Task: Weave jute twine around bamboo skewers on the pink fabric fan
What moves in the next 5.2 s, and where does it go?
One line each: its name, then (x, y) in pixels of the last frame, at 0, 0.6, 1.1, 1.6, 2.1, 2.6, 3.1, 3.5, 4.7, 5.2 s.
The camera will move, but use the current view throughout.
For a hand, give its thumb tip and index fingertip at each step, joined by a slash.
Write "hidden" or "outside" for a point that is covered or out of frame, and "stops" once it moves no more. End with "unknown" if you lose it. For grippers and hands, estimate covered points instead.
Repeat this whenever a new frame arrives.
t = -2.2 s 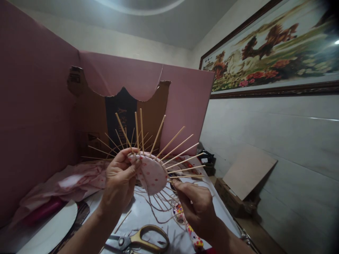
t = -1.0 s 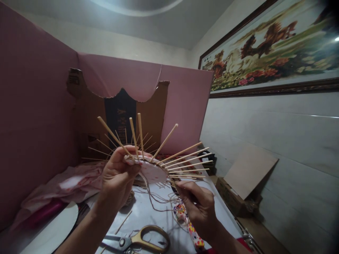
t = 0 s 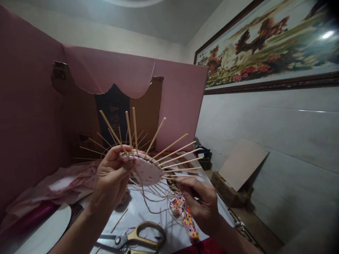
pink fabric fan with bamboo skewers: (145, 169) (145, 169) (143, 167) (144, 169) (143, 168) (141, 166) (142, 169) (140, 167) hidden (139, 156)
jute twine strand: (174, 180) (185, 173) (192, 167) (205, 156) (200, 153) (168, 185) (162, 188) (180, 180) (190, 174) (149, 176)
left hand: (137, 159)/(129, 148) (138, 159)/(130, 149) (134, 158)/(126, 148) (137, 160)/(130, 151) (137, 162)/(127, 150) (132, 157)/(122, 146) (133, 157)/(125, 147) (131, 155)/(123, 145) unknown
right hand: (181, 187)/(176, 186) (192, 180)/(186, 178) (200, 174)/(195, 172) (214, 160)/(209, 158) (205, 156)/(203, 157) (176, 198)/(168, 194) (168, 202)/(164, 205) (188, 191)/(180, 186) (201, 183)/(193, 182) (154, 183)/(147, 183)

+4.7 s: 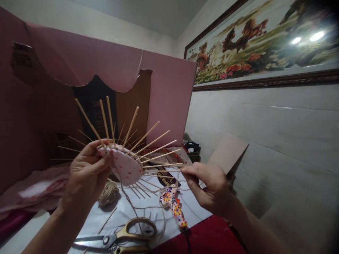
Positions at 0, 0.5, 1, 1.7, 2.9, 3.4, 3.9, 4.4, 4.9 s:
pink fabric fan with bamboo skewers: hidden (127, 153) (127, 149) (131, 156) (141, 156) (138, 157) (139, 158) (132, 156) (127, 157)
jute twine strand: (178, 169) (138, 173) (146, 168) (144, 176) (149, 173) (146, 176) (143, 178) (147, 174) (141, 177)
right hand: (188, 177)/(181, 176) (143, 180)/(136, 181) (148, 174)/(146, 174) (143, 174)/(143, 182) (150, 166)/(153, 177) (147, 169)/(154, 179) (146, 170)/(153, 180) (149, 168)/(143, 179) (142, 169)/(141, 184)

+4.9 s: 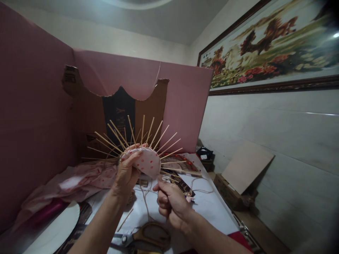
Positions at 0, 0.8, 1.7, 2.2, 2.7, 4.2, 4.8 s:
pink fabric fan with bamboo skewers: (146, 161) (144, 163) (143, 165) (145, 164) (142, 164) (143, 164) (136, 161)
jute twine strand: (158, 181) (182, 165) (188, 168) (159, 193) (158, 195) (150, 200) (152, 199)
left hand: (142, 151)/(139, 145) (138, 151)/(134, 144) (138, 151)/(135, 145) (141, 150)/(138, 143) (137, 149)/(133, 142) (138, 150)/(133, 144) (128, 148)/(126, 143)
right hand: (159, 173)/(157, 188) (184, 166)/(187, 177) (189, 167)/(191, 173) (162, 202)/(164, 211) (162, 207)/(163, 215) (153, 221)/(150, 219) (157, 217)/(151, 207)

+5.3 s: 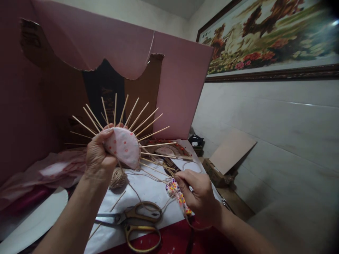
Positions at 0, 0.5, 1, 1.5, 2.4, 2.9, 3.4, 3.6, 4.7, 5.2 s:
pink fabric fan with bamboo skewers: (123, 145) (118, 144) (131, 148) (127, 147) (127, 145) (129, 144) (134, 141) (135, 140) (148, 137) (162, 129)
jute twine strand: (172, 175) (165, 173) (135, 187) (132, 187) (129, 171) (134, 174) (133, 169) (133, 165) (151, 175) (142, 142)
left hand: (114, 131)/(111, 126) (110, 130)/(104, 124) (122, 135)/(117, 129) (116, 133)/(111, 128) (115, 133)/(114, 130) (119, 135)/(118, 133) unknown
right hand: (177, 179)/(174, 183) (171, 181)/(166, 177) (137, 206)/(136, 208) (133, 200)/(130, 208) (134, 174)/(126, 178) (138, 168)/(130, 171) (146, 156)/(142, 164) (148, 154)/(144, 165) (158, 140)/(157, 149) (172, 131)/(171, 144)

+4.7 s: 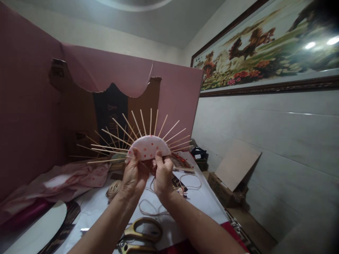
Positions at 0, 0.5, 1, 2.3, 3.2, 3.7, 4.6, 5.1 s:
pink fabric fan with bamboo skewers: (149, 147) (161, 139) (163, 139) (149, 145) (137, 141) (135, 141) (151, 147) (156, 151)
jute twine strand: (151, 185) (143, 152) (151, 152) (143, 163) (135, 165) (132, 165) (156, 147) (164, 144)
left hand: (139, 146)/(143, 146) (150, 150)/(146, 152) (155, 153)/(155, 155) (149, 148)/(147, 146) (138, 145)/(138, 143) (135, 145)/(137, 145) (153, 150)/(154, 149) (161, 154)/(160, 152)
right hand: (158, 150)/(157, 159) (171, 141)/(170, 154) (173, 139)/(172, 153) (163, 146)/(161, 158) (140, 176)/(139, 177) (142, 163)/(143, 168) (160, 148)/(162, 153) (170, 144)/(169, 149)

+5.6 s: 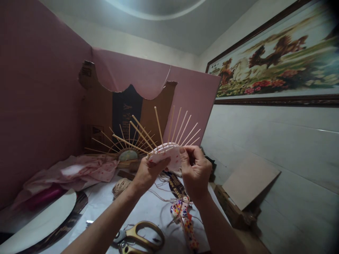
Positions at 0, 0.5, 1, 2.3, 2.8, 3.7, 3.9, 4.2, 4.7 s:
jute twine strand: (177, 147) (180, 149) (182, 151) (170, 156) (171, 154) (170, 157) (169, 157) (167, 157) (165, 159)
left hand: (173, 161)/(171, 158) (176, 164)/(176, 160) (176, 169)/(178, 161) (174, 162)/(177, 160) (174, 163)/(174, 166) (174, 162)/(177, 160) (173, 161)/(174, 166) (173, 162)/(171, 167) (171, 161)/(167, 168)
right hand: (182, 150)/(180, 152) (186, 147)/(184, 150) (186, 148)/(185, 151) (170, 157)/(169, 160) (173, 156)/(173, 159) (172, 158)/(173, 163) (172, 158)/(172, 164) (170, 159)/(170, 165) (168, 162)/(168, 166)

